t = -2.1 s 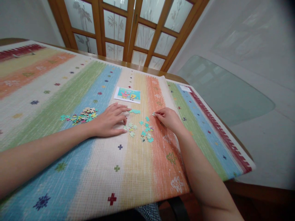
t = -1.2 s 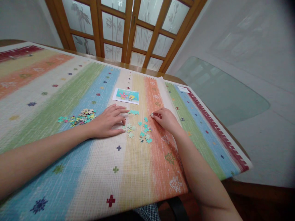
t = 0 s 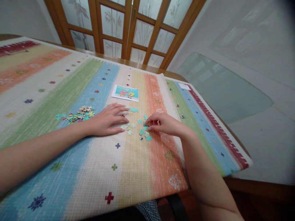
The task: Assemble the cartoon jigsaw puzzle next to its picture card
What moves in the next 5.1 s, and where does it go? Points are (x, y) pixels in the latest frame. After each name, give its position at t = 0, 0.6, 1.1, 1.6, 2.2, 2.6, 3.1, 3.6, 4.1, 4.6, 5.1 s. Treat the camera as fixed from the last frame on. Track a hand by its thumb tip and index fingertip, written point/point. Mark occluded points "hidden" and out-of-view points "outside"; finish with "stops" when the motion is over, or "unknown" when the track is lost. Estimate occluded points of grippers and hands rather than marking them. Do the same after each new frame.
multicolored puzzle piece: (147, 134) (147, 134) (147, 135) (153, 128) hidden hidden hidden hidden hidden hidden hidden
turquoise puzzle piece: (148, 138) (148, 138) (148, 138) (148, 138) (149, 139) (149, 140) (148, 140) (147, 140) (146, 141) (146, 141) (143, 129)
right hand: (148, 129)/(145, 127) (152, 136)/(146, 134) (152, 135)/(151, 137) (157, 128)/(153, 129) (150, 140)/(154, 141) (154, 141)/(152, 142) (155, 140)/(151, 142) (151, 142)/(149, 141) (152, 141)/(149, 143) (151, 141)/(147, 144) (144, 129)/(143, 129)

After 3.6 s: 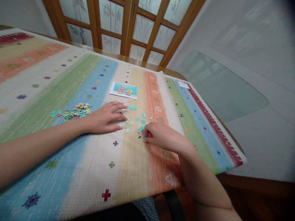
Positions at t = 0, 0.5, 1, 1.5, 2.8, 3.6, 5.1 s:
turquoise puzzle piece: (145, 138) (144, 139) (143, 139) (141, 127) (136, 109) stops
right hand: (149, 140)/(147, 139) (150, 138)/(147, 141) (149, 139)/(145, 142) (142, 127)/(141, 127) (137, 121)/(135, 112) (136, 122)/(135, 114) (149, 126)/(143, 126)

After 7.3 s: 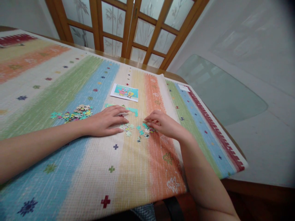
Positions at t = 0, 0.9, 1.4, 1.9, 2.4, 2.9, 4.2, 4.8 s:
turquoise-green puzzle piece: (139, 128) (139, 128) (139, 128) (138, 129) (133, 128) (129, 129) (103, 110) (106, 109)
left hand: (122, 130)/(128, 123) (121, 129)/(128, 123) (121, 130)/(128, 124) (121, 130)/(128, 124) (127, 130)/(130, 128) (127, 128)/(125, 132) (103, 110)/(97, 113) (106, 108)/(100, 112)
right hand: (149, 123)/(144, 123) (147, 132)/(142, 133) (145, 135)/(143, 133) (145, 134)/(139, 136) (134, 130)/(136, 128) (129, 128)/(133, 127) (129, 124)/(129, 127) (128, 126)/(127, 128)

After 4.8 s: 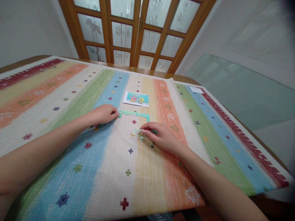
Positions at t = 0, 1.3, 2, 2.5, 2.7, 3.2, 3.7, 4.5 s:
left hand: (120, 115)/(115, 119) (121, 117)/(120, 111) stops
right hand: (142, 131)/(140, 134) (160, 113)/(158, 119) (159, 116)/(157, 122) (158, 116)/(157, 124) (161, 114)/(158, 120) (170, 109)/(164, 113) (153, 135)/(152, 134) (153, 130)/(151, 128)

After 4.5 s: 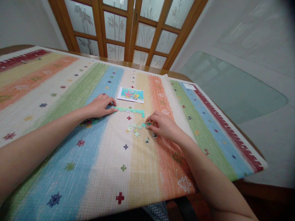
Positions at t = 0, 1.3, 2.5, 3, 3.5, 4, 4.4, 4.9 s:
turquoise edge puzzle piece: (144, 125) (144, 121) stops
right hand: (148, 126)/(146, 124) (145, 122)/(145, 121) (145, 120)/(144, 120) (145, 120)/(144, 120) (147, 121)/(143, 123) (159, 114)/(153, 115) (158, 126)/(155, 128) (151, 126)/(149, 126)

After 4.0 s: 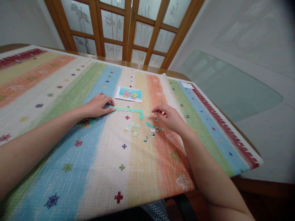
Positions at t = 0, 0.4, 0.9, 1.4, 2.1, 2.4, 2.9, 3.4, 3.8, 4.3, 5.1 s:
turquoise puzzle piece: (148, 124) (148, 124) (147, 124) (146, 124) (145, 120) (144, 120) (148, 121) stops
turquoise and white puzzle piece: (153, 130) (153, 130) (153, 130) (153, 130) (153, 130) (153, 130) (153, 130) (153, 128) (151, 125) (145, 127) (151, 126)
right hand: (157, 113)/(152, 114) (156, 125)/(153, 127) (149, 125)/(148, 125) (149, 126)/(147, 125) (146, 120)/(146, 120) (146, 120)/(142, 120) (155, 124)/(152, 125) (155, 130)/(155, 129) (151, 126)/(151, 126) (146, 126)/(145, 128) (166, 109)/(163, 109)

